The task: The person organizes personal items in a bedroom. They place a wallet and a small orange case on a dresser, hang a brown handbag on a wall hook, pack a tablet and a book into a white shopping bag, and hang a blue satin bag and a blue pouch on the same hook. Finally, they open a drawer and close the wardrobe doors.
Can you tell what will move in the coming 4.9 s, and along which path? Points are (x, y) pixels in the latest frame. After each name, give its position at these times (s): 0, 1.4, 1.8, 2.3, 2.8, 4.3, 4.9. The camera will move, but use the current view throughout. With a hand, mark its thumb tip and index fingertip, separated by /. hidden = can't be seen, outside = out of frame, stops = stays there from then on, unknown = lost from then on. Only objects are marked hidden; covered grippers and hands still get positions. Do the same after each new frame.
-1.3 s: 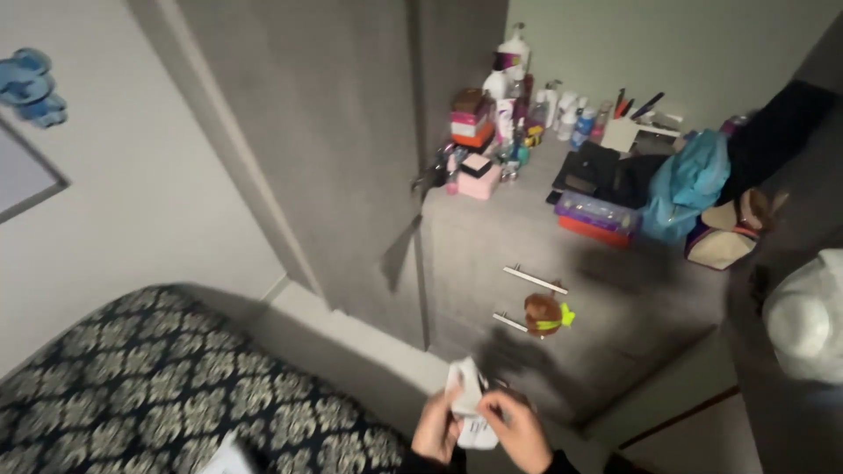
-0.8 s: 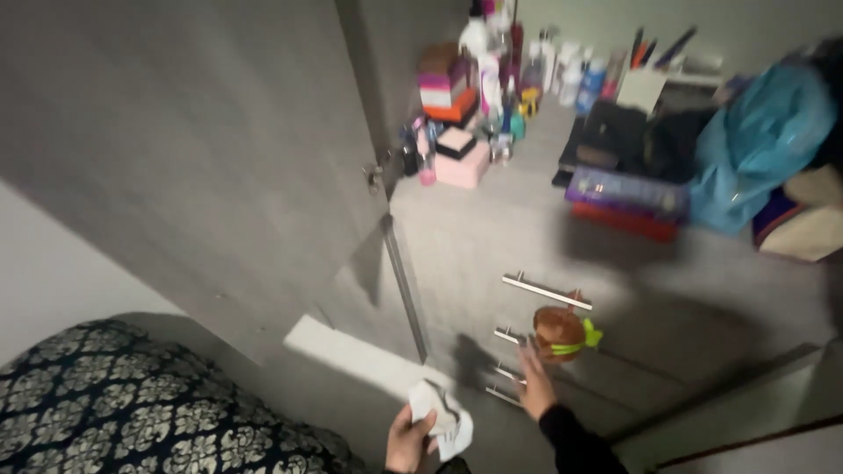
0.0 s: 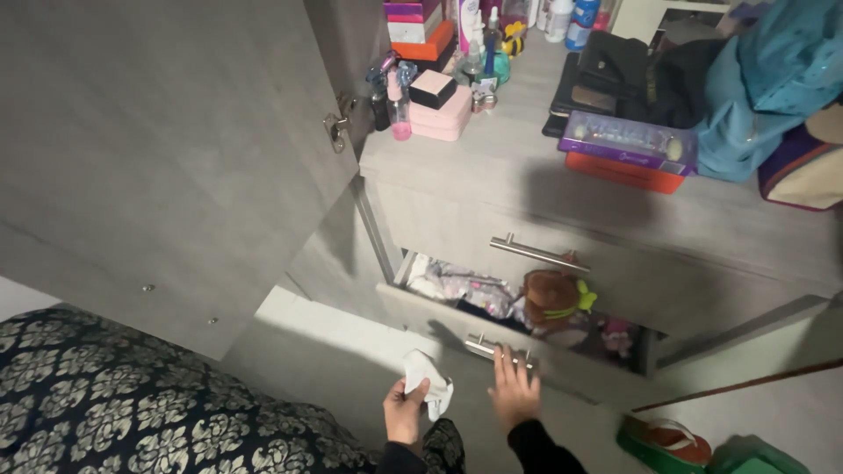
white folded socks: (427, 383) (547, 364) (576, 356) (576, 356) hidden hidden hidden
gray drawer with metal handle: (502, 350) (495, 405) (508, 388) (508, 370) (513, 321) stops
plain gray wardrobe door: (165, 165) (165, 165) (165, 165) (165, 165) (165, 165) outside outside
left hand: (426, 380)/(423, 377) (515, 438)/(490, 400) (524, 435)/(509, 388) (522, 412)/(519, 365) (502, 407)/(496, 360) outside unknown
right hand: (492, 391)/(497, 345) (528, 387)/(518, 367) (536, 414)/(544, 381) (568, 415)/(556, 385) (566, 365)/(560, 326) unknown

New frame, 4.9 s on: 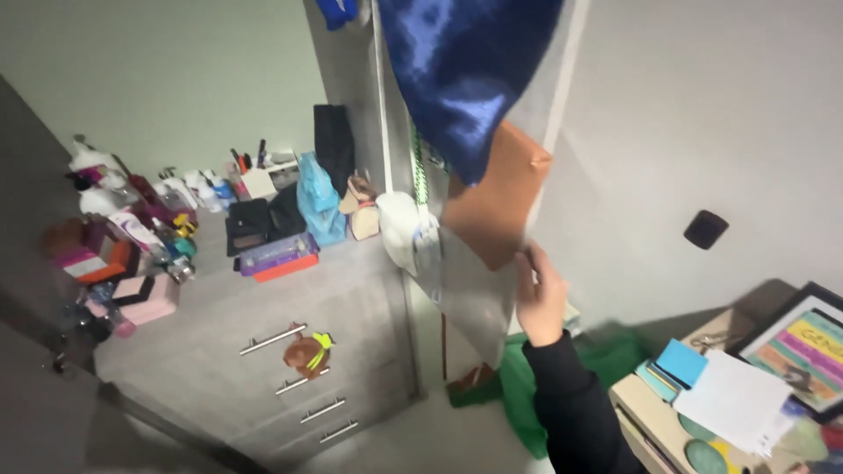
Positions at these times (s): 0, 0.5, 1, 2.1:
plain gray wardrobe door: outside outside outside (41, 199)
gray wardrobe door with sticker: (474, 224) (445, 173) (352, 131) (324, 118)
right hand: (520, 260)/(523, 245) (431, 309)/(439, 272) (316, 324)/(343, 289) (274, 295)/(270, 297)

